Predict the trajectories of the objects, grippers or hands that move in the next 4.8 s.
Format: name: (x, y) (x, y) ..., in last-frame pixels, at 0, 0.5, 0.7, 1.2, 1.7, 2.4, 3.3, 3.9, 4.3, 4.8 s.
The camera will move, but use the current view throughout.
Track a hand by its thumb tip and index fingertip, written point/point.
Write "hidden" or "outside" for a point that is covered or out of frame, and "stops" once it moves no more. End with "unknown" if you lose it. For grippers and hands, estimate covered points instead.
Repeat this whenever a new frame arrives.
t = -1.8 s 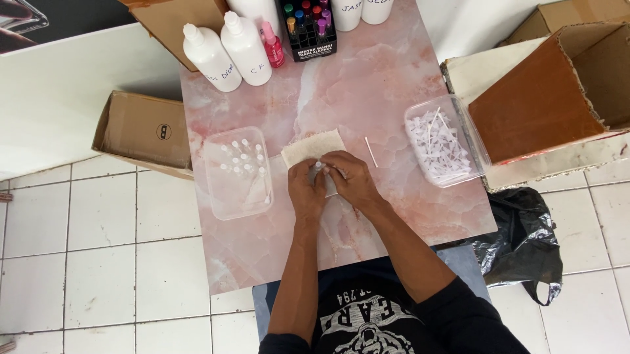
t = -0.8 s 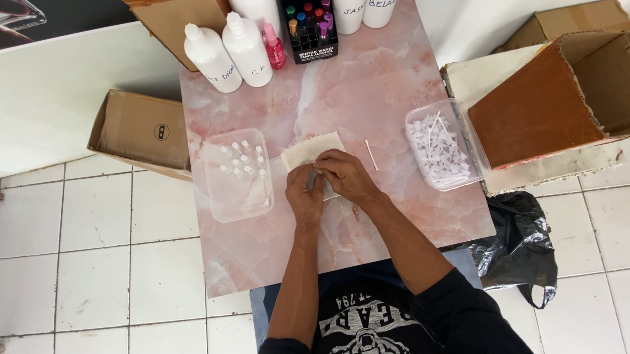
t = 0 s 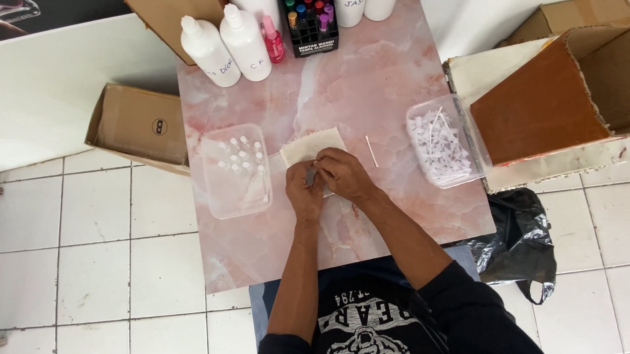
small clear vial: (312, 172) (312, 173) (312, 172) (312, 170) (312, 169) (311, 170) (329, 155) hidden hidden hidden
left hand: (321, 169)/(316, 163) (321, 169)/(317, 164) (321, 169)/(318, 164) (322, 171)/(312, 160) (321, 169)/(315, 163) (323, 168)/(314, 163) (337, 162)/(329, 154) (213, 185)/(212, 173) (228, 193)/(192, 166) (231, 181)/(216, 170)
right hand: (317, 165)/(316, 168) (318, 167)/(316, 169) (317, 166)/(316, 167) (318, 165)/(319, 169) (318, 165)/(319, 169) (317, 164)/(313, 161) (333, 159)/(324, 145) (237, 174)/(227, 170) (229, 182)/(227, 181) (224, 174)/(229, 175)

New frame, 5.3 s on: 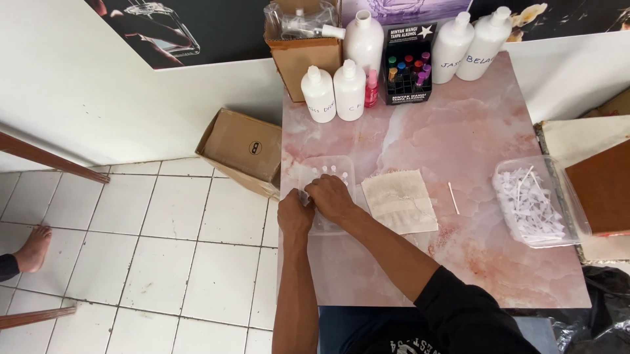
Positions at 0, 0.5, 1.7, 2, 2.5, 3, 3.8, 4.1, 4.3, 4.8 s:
left hand: (312, 201)/(303, 203) (313, 203)/(304, 202) (315, 203)/(308, 194) (319, 201)/(310, 194) (349, 193)/(341, 180) (405, 205)/(404, 195) outside outside outside outside
right hand: (307, 195)/(316, 199) (324, 190)/(315, 188) (360, 196)/(354, 189) (364, 194)/(358, 186) (395, 210)/(394, 203) (411, 207)/(404, 196) outside outside outside outside

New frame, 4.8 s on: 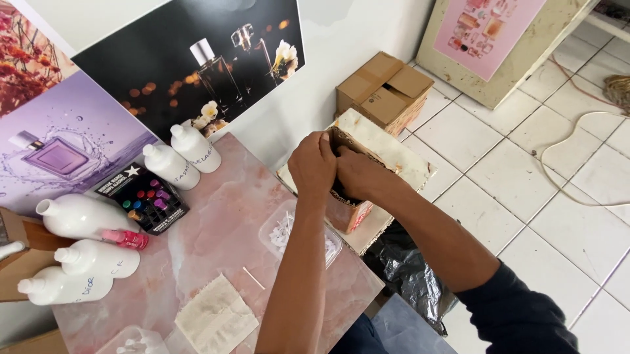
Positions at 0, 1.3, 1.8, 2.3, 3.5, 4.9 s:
small clear vial: hidden (217, 299) (214, 328) (209, 342) hidden (198, 335)
left hand: (323, 136)/(327, 138) (226, 297)/(212, 293) (219, 330)/(206, 326) (213, 338)/(204, 334) (219, 330)/(214, 325) (203, 334)/(193, 331)
right hand: (341, 180)/(339, 169) (223, 299)/(217, 290) (224, 318)/(214, 319) (219, 306)/(218, 284) (209, 323)/(211, 322) (217, 336)/(211, 326)

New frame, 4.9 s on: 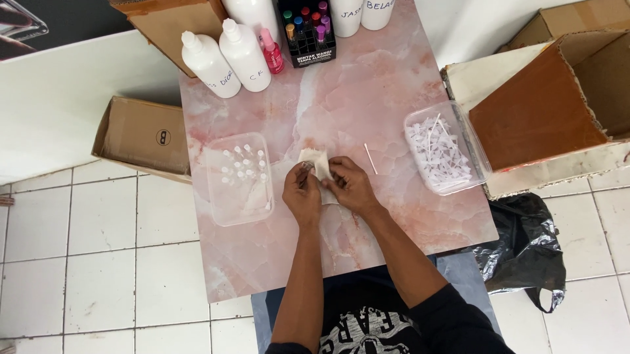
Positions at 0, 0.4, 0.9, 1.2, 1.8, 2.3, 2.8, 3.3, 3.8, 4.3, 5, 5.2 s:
small clear vial: (306, 170) (317, 172) (319, 172) (312, 172) (309, 173) (310, 173) (315, 173) hidden hidden hidden hidden hidden
left hand: (310, 172)/(303, 164) (322, 173)/(315, 164) (321, 174)/(318, 165) (315, 175)/(311, 167) (312, 175)/(308, 167) (312, 176)/(306, 169) (319, 172)/(314, 164) (318, 178)/(317, 167) (318, 179)/(317, 168) (314, 174)/(308, 163) (310, 174)/(312, 171) (312, 173)/(312, 171)
right hand: (323, 180)/(322, 169) (336, 170)/(325, 168) (330, 167)/(324, 161) (350, 153)/(345, 140) (332, 163)/(337, 154) (331, 158)/(330, 157) (336, 162)/(331, 162) (320, 169)/(321, 168) (321, 165)/(321, 167) (318, 178)/(315, 176) (320, 179)/(312, 171) (323, 177)/(313, 166)

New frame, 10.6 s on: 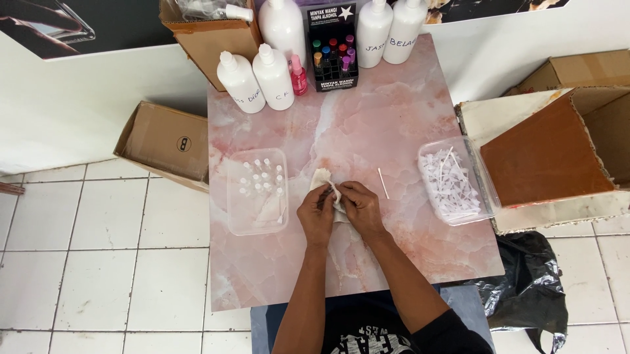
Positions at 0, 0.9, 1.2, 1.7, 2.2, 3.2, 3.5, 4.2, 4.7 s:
right hand: (340, 194)/(332, 189) (340, 196)/(332, 186) (340, 195)/(337, 189) (349, 183)/(345, 178) (338, 189)/(339, 183) (342, 188)/(337, 185) (349, 183)/(343, 183) (337, 192)/(340, 185) (340, 188)/(337, 187)

